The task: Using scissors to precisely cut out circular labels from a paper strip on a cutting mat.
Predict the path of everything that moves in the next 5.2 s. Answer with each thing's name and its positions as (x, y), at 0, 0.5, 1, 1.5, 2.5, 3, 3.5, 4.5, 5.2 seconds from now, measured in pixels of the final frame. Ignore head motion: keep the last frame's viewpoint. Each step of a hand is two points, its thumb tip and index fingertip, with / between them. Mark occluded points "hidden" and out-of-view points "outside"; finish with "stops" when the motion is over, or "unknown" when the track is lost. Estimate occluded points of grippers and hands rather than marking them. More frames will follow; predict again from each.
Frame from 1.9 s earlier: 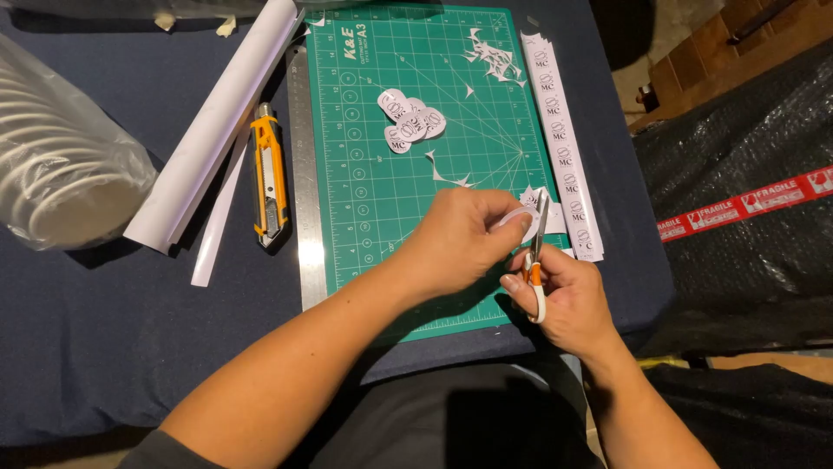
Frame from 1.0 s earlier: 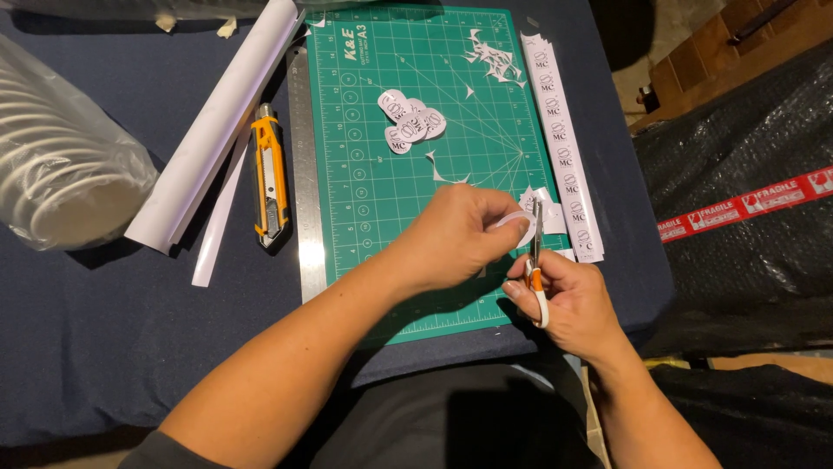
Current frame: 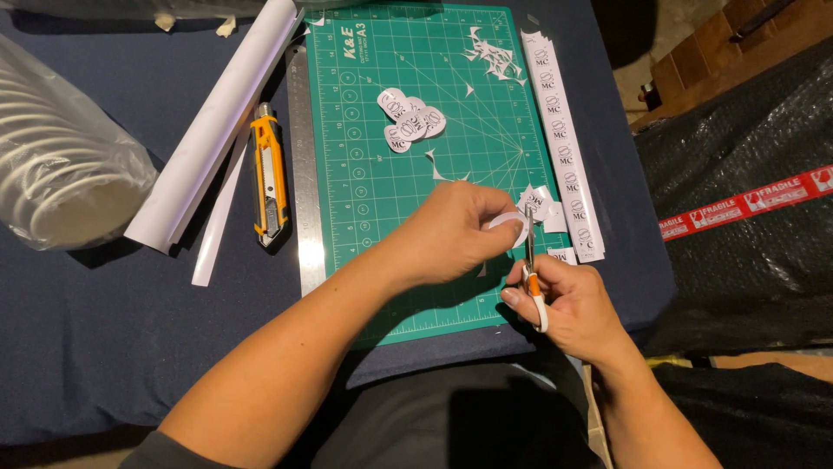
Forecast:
orange and white scissors: (530, 268) (528, 269) (528, 270) (530, 274) (575, 258) (633, 250) (627, 245) stops
round white printed label: (512, 228) (509, 228) (507, 227) (506, 232) (438, 139) (419, 135) stops
white paper label with MC logo: (535, 203) (535, 203) (535, 203) (535, 203) (535, 203) (535, 203) (535, 203) (534, 184) (542, 150)
left hand: (513, 227)/(512, 239) (513, 227)/(509, 243) (513, 228)/(509, 244) (512, 234)/(513, 246) (442, 140)/(444, 133) (542, 208)/(522, 189) (544, 331)/(539, 311) (525, 202)/(509, 185) (525, 138)/(531, 154)
right hand: (507, 294)/(511, 285) (508, 294)/(510, 286) (507, 295)/(509, 288) (509, 298)/(511, 292) (537, 272)/(542, 259) (607, 248)/(597, 236) (602, 244)/(592, 233) (593, 248)/(587, 237) (589, 246)/(584, 236)

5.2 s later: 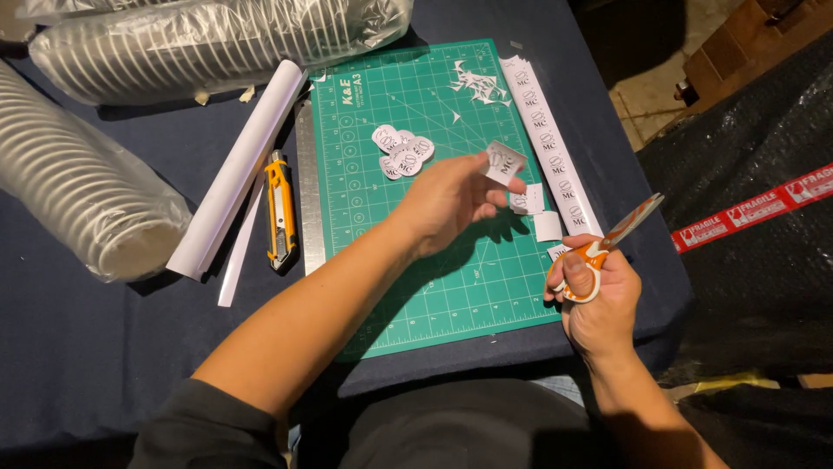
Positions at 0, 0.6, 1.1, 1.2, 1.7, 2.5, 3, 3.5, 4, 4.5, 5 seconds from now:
orange and white scissors: (604, 245) (596, 254) (550, 224) (536, 240) (505, 248) (518, 258) stops
white paper label with MC logo: (504, 164) (527, 255) (498, 229) (503, 237) (489, 227) stops
left hand: (487, 156)/(498, 169) (518, 247)/(525, 249) (498, 219)/(504, 226) (505, 226)/(508, 233) (498, 209)/(497, 220) (486, 213)/(502, 230) (488, 213)/(501, 232) (488, 212)/(501, 229) (488, 212)/(503, 229) stops
right hand: (567, 251)/(566, 241) (549, 252)/(568, 237) (516, 242)/(524, 225) (508, 250)/(516, 224) (481, 271)/(482, 251) (495, 280)/(499, 272) (494, 277)/(496, 271) (495, 278)/(497, 273) (492, 279)/(495, 277) stops

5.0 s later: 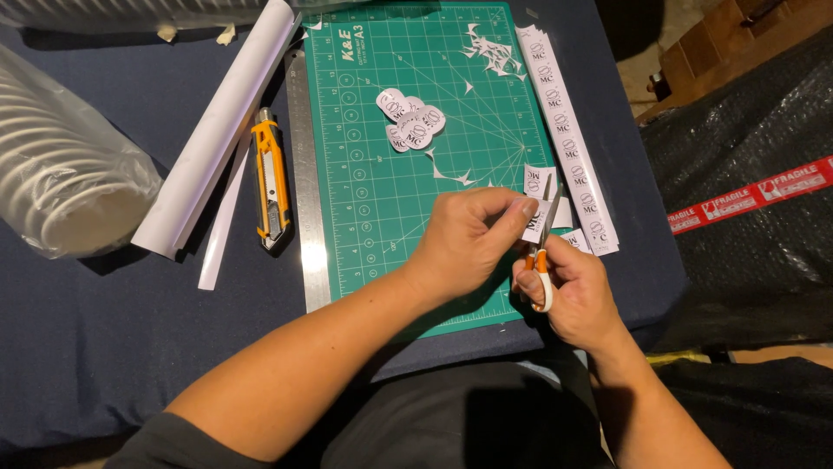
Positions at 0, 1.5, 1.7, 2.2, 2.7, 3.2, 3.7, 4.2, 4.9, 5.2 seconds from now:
left hand: (526, 205)/(536, 219) (527, 208)/(527, 235) (527, 210)/(524, 239) (533, 202)/(534, 216) (524, 213)/(534, 222) (525, 215)/(532, 225) (524, 218)/(532, 228) (525, 220)/(532, 230) (521, 226)/(525, 235) (521, 229)/(525, 237)

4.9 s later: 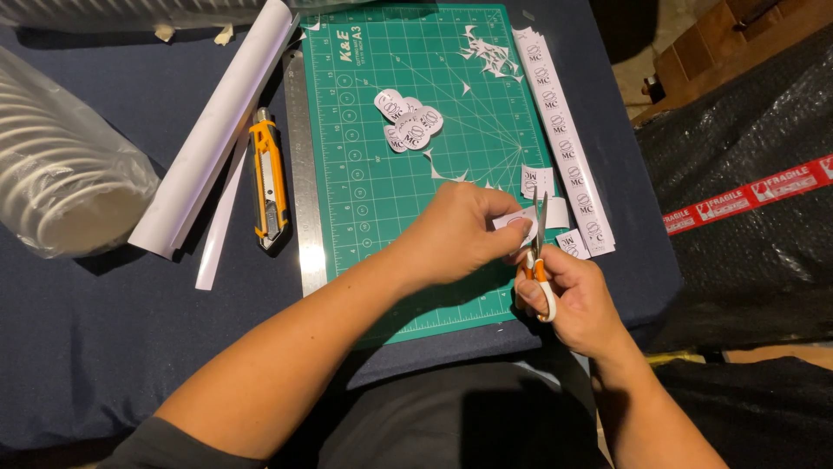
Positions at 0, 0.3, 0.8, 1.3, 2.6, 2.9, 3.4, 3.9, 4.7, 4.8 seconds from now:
left hand: (519, 226)/(523, 234) (519, 228)/(523, 236) (518, 233)/(519, 240) (537, 228)/(534, 231) (521, 229)/(513, 247) (520, 226)/(515, 243) (521, 232)/(515, 250) (525, 232)/(522, 249) (516, 224)/(517, 239) (517, 224)/(516, 240)
right hand: (513, 283)/(508, 282) (516, 282)/(510, 278) (517, 288)/(513, 276) (520, 271)/(516, 260) (518, 280)/(513, 268) (519, 278)/(516, 265) (520, 277)/(516, 276) (520, 279)/(517, 269) stops

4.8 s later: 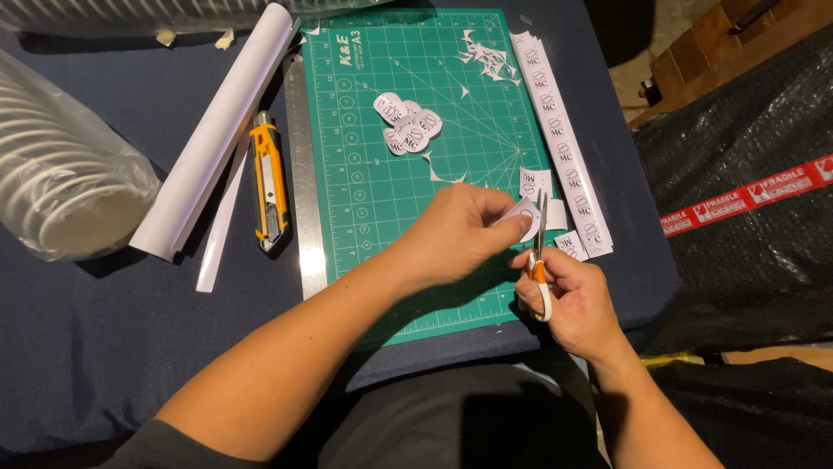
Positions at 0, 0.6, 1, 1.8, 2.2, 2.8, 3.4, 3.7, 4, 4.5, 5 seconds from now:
left hand: (516, 225)/(515, 242) (527, 233)/(520, 256) (523, 232)/(514, 252) (528, 225)/(529, 241) (528, 225)/(529, 243) (526, 227)/(528, 243) (526, 233)/(525, 253) (525, 233)/(522, 254) (524, 238)/(522, 255) (521, 241)/(520, 254) (535, 236)/(535, 248)
right hand: (518, 283)/(514, 268) (517, 283)/(513, 278) (519, 285)/(515, 276) (515, 278)/(513, 279) (516, 278)/(518, 283) (517, 283)/(514, 276) (516, 282)/(512, 279) (516, 286)/(513, 281) (514, 288)/(515, 291) (514, 286)/(517, 290) (516, 283)/(513, 272)

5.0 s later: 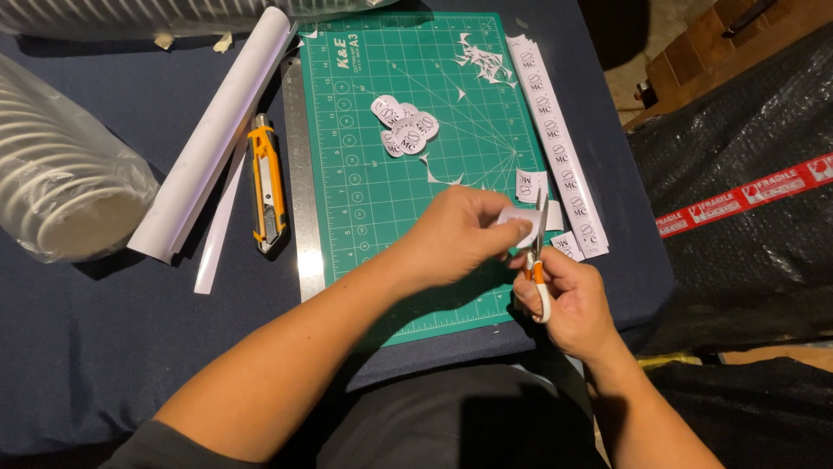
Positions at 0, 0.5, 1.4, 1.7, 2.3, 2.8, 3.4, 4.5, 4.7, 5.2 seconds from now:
left hand: (530, 237)/(531, 248) (524, 224)/(529, 236) (526, 224)/(534, 238) (520, 215)/(527, 227) (523, 218)/(529, 233) (524, 217)/(528, 235) (525, 217)/(529, 235) (525, 235)/(518, 256) (526, 238)/(517, 260) (523, 227)/(521, 238)

